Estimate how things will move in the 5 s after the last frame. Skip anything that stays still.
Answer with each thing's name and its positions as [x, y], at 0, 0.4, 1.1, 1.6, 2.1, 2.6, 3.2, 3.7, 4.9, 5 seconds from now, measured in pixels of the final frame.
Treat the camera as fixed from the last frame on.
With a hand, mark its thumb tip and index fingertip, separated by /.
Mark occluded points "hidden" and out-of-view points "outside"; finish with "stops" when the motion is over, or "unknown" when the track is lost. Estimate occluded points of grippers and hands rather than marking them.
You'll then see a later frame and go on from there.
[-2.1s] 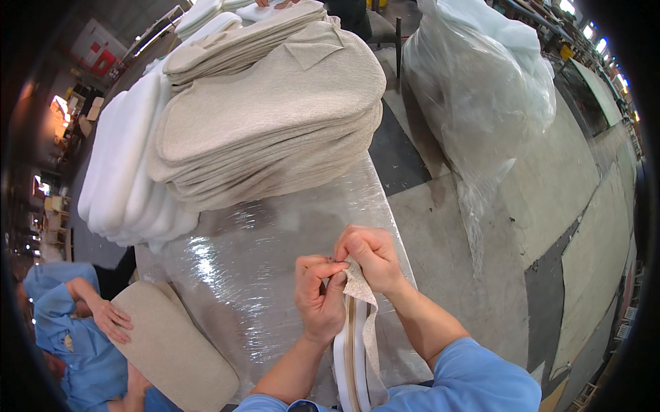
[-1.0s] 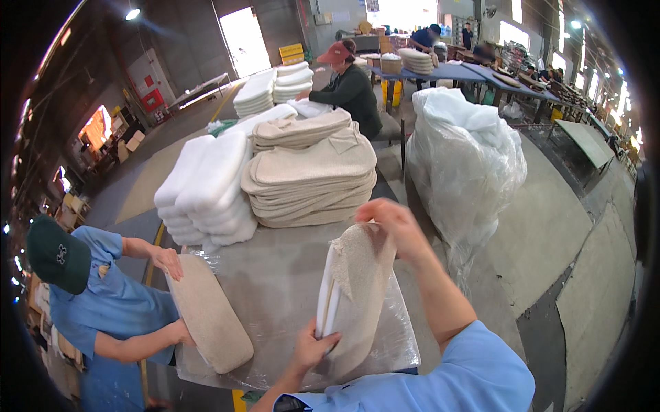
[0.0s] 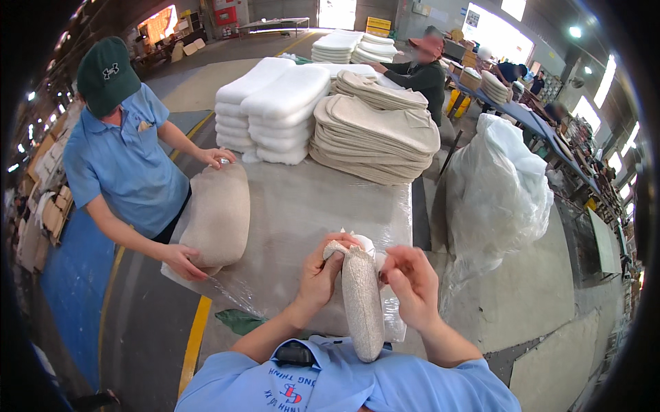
beige fabric-covered foam cushion panel: [361, 294] [365, 297] [373, 299] [372, 294] [362, 292] [350, 300] [364, 276] [379, 268] [354, 258] [359, 257]
left hand: [342, 251]/[354, 247] [350, 257]/[356, 247] [362, 258]/[371, 258] [357, 246]/[372, 254] [345, 235]/[362, 246] [310, 239]/[354, 245] [336, 189]/[355, 190] [355, 223]/[364, 188] [359, 232]/[340, 232] [361, 230]/[348, 237]
right hand: [392, 271]/[384, 255] [365, 261]/[367, 264] [353, 263]/[385, 270] [357, 251]/[368, 258] [353, 238]/[363, 255] [400, 242]/[377, 222] [406, 235]/[378, 219] [405, 250]/[389, 191] [366, 210]/[358, 210] [372, 212]/[362, 213]

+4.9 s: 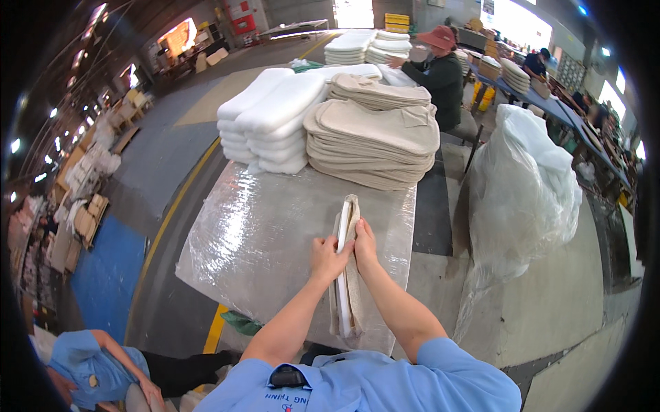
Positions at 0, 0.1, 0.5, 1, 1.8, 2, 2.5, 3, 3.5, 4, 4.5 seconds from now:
beige fabric-covered foam cushion panel: [346, 268] [352, 268] [353, 288] [349, 286] [346, 275] [346, 273] [348, 273] [347, 267] [350, 259] [336, 244] [333, 231]
left hand: [350, 243]/[333, 241] [352, 240]/[342, 246] [338, 254]/[342, 258] [353, 220]/[353, 209] [347, 224]/[350, 221] [345, 224]/[347, 215] [346, 217]/[348, 210] [342, 218]/[346, 213] [356, 190]/[362, 192] [342, 188]/[348, 186] [321, 199]/[324, 190]
right hand: [359, 220]/[356, 218] [366, 221]/[360, 221] [369, 242]/[358, 245] [369, 243]/[358, 245] [359, 182]/[336, 195] [359, 191]/[336, 198] [355, 217]/[362, 219] [364, 210]/[363, 229] [380, 179]/[361, 180] [358, 182]/[348, 174] [349, 210]/[354, 195]

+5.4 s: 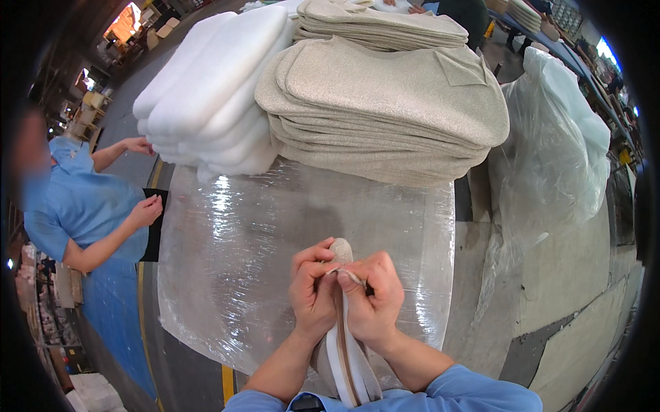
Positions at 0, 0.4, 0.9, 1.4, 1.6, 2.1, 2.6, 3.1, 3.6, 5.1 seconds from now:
left hand: [338, 270]/[338, 268] [330, 274]/[329, 272] [349, 303]/[308, 265] [343, 298]/[306, 260] [339, 302]/[301, 263] [342, 269]/[337, 248] [338, 266]/[335, 265] [328, 269]/[328, 268] [336, 272]/[339, 266] [337, 284]/[344, 287]
right hand: [340, 275]/[341, 271] [353, 236]/[324, 251] [340, 242]/[339, 263] [365, 218]/[331, 241] [331, 233]/[319, 258] [353, 283]/[362, 272] [345, 272]/[351, 275] [329, 294]/[344, 291] [345, 304]/[348, 296] [339, 222]/[315, 248]

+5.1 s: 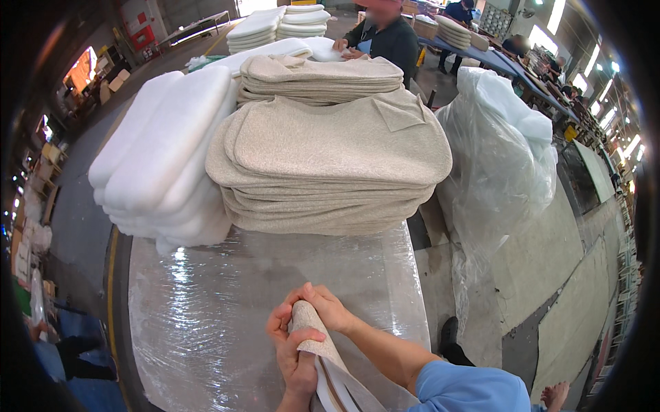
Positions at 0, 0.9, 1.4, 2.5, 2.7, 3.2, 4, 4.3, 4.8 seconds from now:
beige fabric-covered foam cushion panel: [330, 371] [331, 370] [326, 372] [307, 385] [305, 384] [313, 380] [313, 375] [318, 372] [331, 376]
left hand: [316, 340]/[323, 342] [324, 342]/[330, 342] [316, 346]/[324, 343] [290, 369]/[302, 364] [296, 362]/[307, 361] [305, 353]/[316, 354] [295, 356]/[309, 350] [299, 350]/[311, 343] [310, 342]/[315, 338]
right hand: [304, 283]/[285, 310] [303, 319]/[293, 317] [297, 318]/[292, 318] [287, 323]/[277, 324] [288, 320]/[277, 327] [301, 335]/[281, 317] [289, 325]/[279, 318] [294, 324]/[283, 315] [315, 293]/[290, 305]

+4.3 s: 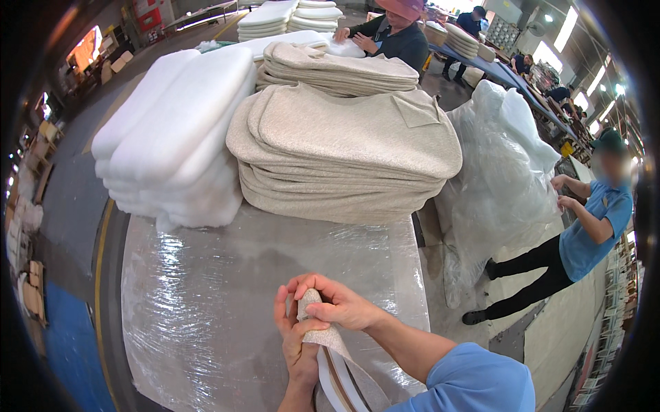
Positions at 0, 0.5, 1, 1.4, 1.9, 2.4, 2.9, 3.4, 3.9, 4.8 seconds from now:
beige fabric-covered foam cushion panel: [332, 358] [339, 364] [422, 354] [416, 349] [390, 392] outside outside outside outside outside
left hand: [315, 334]/[325, 328] [324, 327]/[330, 323] [434, 391]/[395, 373] [422, 383]/[392, 351] [363, 385]/[367, 300] [413, 395]/[399, 291] [424, 384]/[426, 270] outside/[435, 346] outside/[440, 381] outside
right hand: [308, 309]/[296, 299] [323, 280]/[296, 292] [471, 239]/[409, 228] [484, 261]/[417, 233] [505, 328]/[422, 278] [490, 400]/[450, 305] [508, 351]/[449, 267] [528, 385]/[468, 321] outside/[471, 369] outside

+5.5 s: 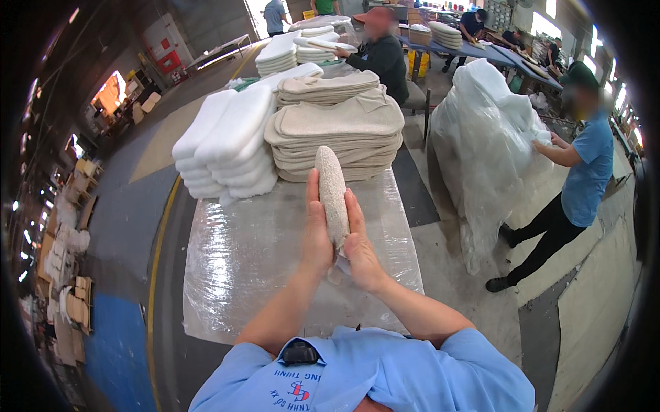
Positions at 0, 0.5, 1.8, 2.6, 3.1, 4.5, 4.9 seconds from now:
beige fabric-covered foam cushion panel: [333, 211] [342, 233] [341, 303] [332, 298] [328, 286] [289, 289] [298, 288]
left hand: [311, 201]/[314, 173] [339, 225]/[328, 182] [332, 294]/[336, 280] [329, 298]/[347, 276] [332, 273]/[341, 279] [280, 253]/[314, 225] [282, 248]/[306, 220]
right hand: [362, 232]/[349, 194] [352, 246]/[349, 197] [351, 296]/[348, 288] [330, 292]/[334, 286] [328, 281]/[334, 281] [339, 298]/[290, 221] [346, 310]/[304, 227]

